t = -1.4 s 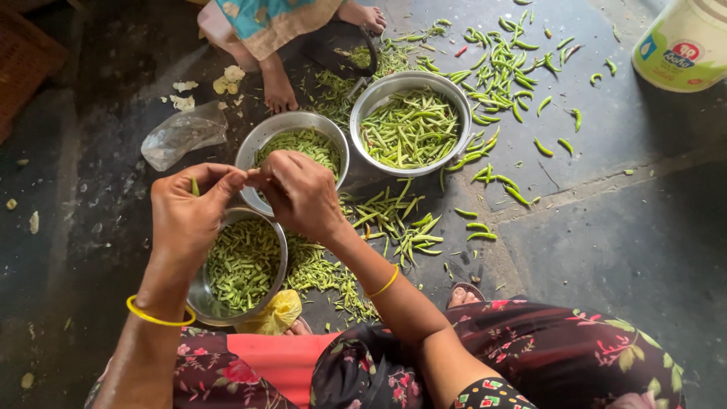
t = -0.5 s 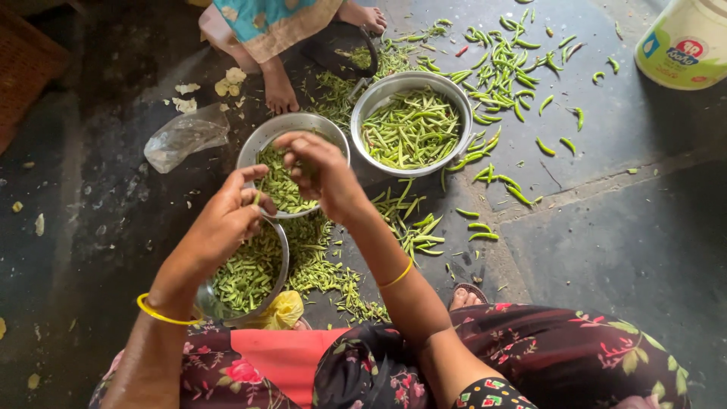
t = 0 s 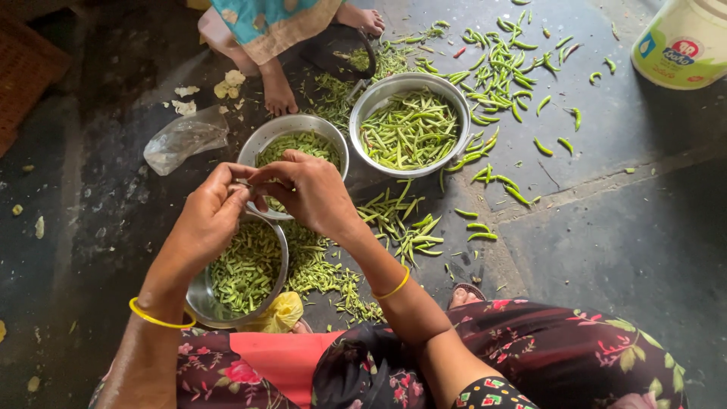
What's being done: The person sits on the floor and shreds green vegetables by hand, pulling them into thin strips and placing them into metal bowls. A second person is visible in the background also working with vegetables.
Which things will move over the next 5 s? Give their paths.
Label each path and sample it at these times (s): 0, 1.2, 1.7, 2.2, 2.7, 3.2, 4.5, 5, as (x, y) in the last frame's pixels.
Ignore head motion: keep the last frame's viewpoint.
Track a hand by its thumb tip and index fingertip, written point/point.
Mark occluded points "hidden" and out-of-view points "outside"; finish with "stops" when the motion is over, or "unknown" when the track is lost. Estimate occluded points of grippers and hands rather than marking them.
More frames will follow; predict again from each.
green bean pod: hidden (250, 194) (217, 167) (257, 177) (261, 171) hidden (253, 166) (253, 168)
left hand: (246, 188)/(257, 174) (252, 184)/(254, 177) (201, 151)/(213, 155) (243, 172)/(253, 175) (245, 178)/(248, 168) (249, 188)/(249, 175) (245, 170)/(255, 165) (239, 169)/(249, 167)
right hand: (260, 192)/(255, 179) (269, 176)/(269, 172) (247, 183)/(252, 178) (257, 183)/(258, 165) (268, 172)/(275, 161) (267, 183)/(259, 174) (258, 173)/(258, 159) (260, 176)/(251, 159)

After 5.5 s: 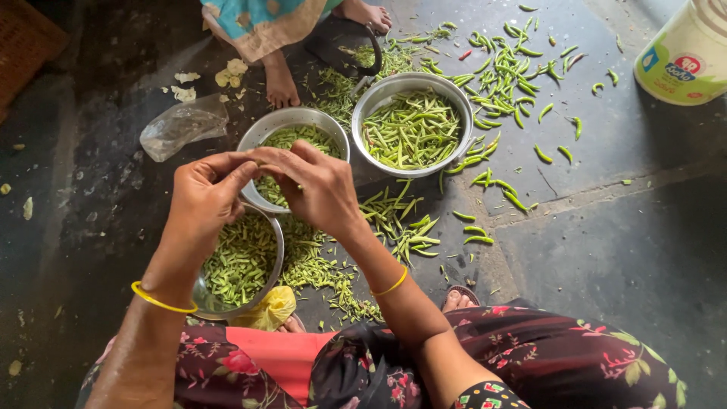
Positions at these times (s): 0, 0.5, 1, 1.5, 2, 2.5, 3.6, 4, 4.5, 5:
left hand: (250, 162)/(260, 160) (256, 170)/(256, 161) (251, 174)/(247, 179) (298, 212)/(290, 201) (264, 179)/(263, 169) (263, 178)/(269, 170) (270, 234)/(292, 222) (253, 238)/(260, 229) (259, 261)/(267, 235) (268, 267)/(274, 239)
right hand: (268, 178)/(257, 155) (271, 171)/(269, 161) (271, 178)/(268, 173) (330, 136)/(318, 146) (276, 160)/(267, 155) (280, 168)/(283, 157) (354, 162)/(352, 161) (280, 222)/(297, 225) (367, 235)/(374, 204) (380, 221)/(381, 218)

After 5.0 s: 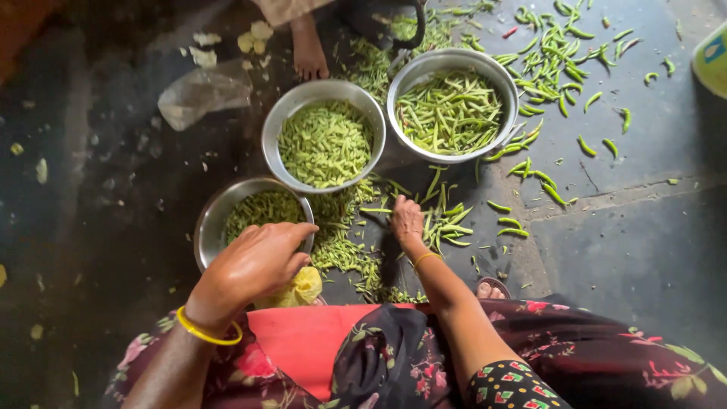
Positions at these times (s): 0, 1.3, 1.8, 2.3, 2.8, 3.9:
bunch of long green beans: (395, 204) (328, 146) (324, 140) (325, 131) (308, 183) (309, 182)
left hand: (308, 259)/(314, 229) (356, 125)/(370, 134) (352, 120)/(369, 122) (340, 116)/(356, 125) (285, 149)/(321, 165) (328, 162)/(351, 162)
right hand: (404, 207)/(405, 204) (356, 210)/(340, 184) (370, 202)/(355, 183) (434, 198)/(403, 179) (356, 211)/(339, 191) (407, 213)/(404, 188)

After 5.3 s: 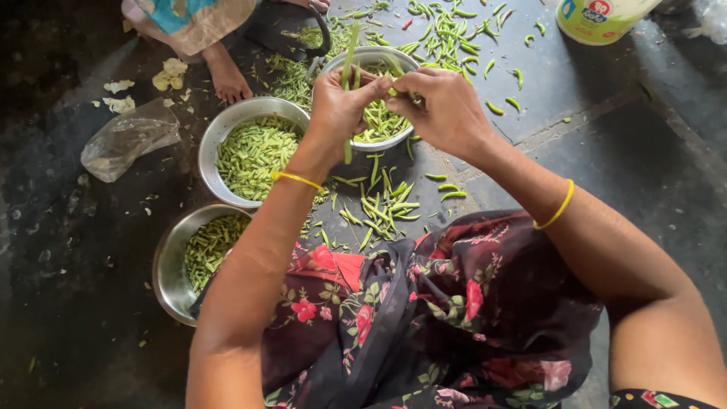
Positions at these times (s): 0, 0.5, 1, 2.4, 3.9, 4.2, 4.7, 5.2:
bunch of long green beans: (349, 89) (387, 106) hidden (336, 91) (327, 78) (332, 71) (329, 80) (288, 63)
left hand: (389, 75)/(379, 83) (404, 131)/(398, 125) unknown
right hand: (391, 97)/(395, 84) (450, 99)/(461, 95) (421, 86)/(411, 93) (379, 59)/(388, 54) (373, 78)/(380, 72) (391, 37)/(395, 43) (383, 60)/(382, 54) (360, 102)/(359, 94)

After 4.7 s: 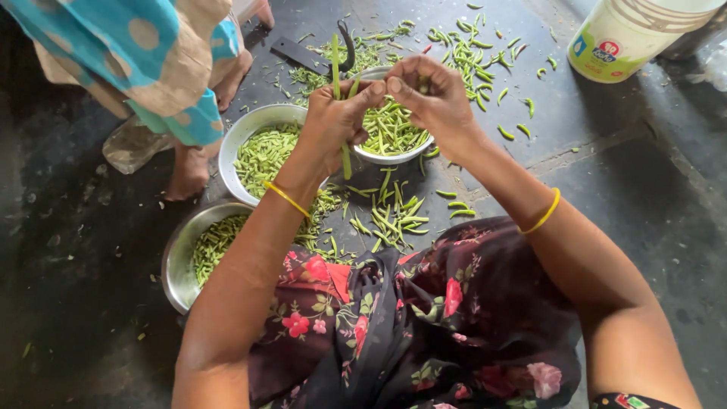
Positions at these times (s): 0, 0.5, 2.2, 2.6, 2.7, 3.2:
bunch of long green beans: (341, 100) (303, 82) (351, 98) (372, 89) (366, 76) (360, 78)
left hand: (379, 85)/(381, 93) (337, 52)/(347, 67) (390, 92)/(389, 95) (399, 104)/(409, 83) (405, 90)/(412, 83) (377, 88)/(381, 102)
right hand: (393, 83)/(392, 78) (369, 122)/(368, 114) (402, 101)/(404, 95) (419, 89)/(427, 83) (424, 84)/(432, 84) (418, 58)/(408, 65)

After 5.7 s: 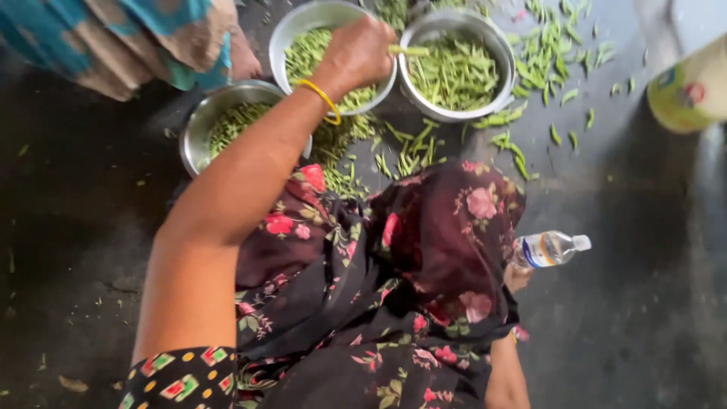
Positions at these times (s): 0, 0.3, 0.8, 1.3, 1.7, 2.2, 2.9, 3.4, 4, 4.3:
bunch of long green beans: (400, 50) (383, 48) (371, 46) (376, 24) (412, 18) (425, 35) (410, 28) (399, 16) stops
clear plastic water bottle: (545, 249) (627, 140) hidden hidden hidden hidden hidden hidden hidden hidden
left hand: (385, 56)/(382, 51) (377, 53)/(371, 50) (370, 55)/(363, 53) (378, 45)/(381, 63) (439, 23)/(435, 45) (443, 20)/(442, 45) (426, 50)/(422, 40) outside/(429, 6) (421, 25)/(420, 36) (418, 34)/(415, 22)
right hand: (500, 235)/(518, 224) (564, 154)/(590, 136) unknown

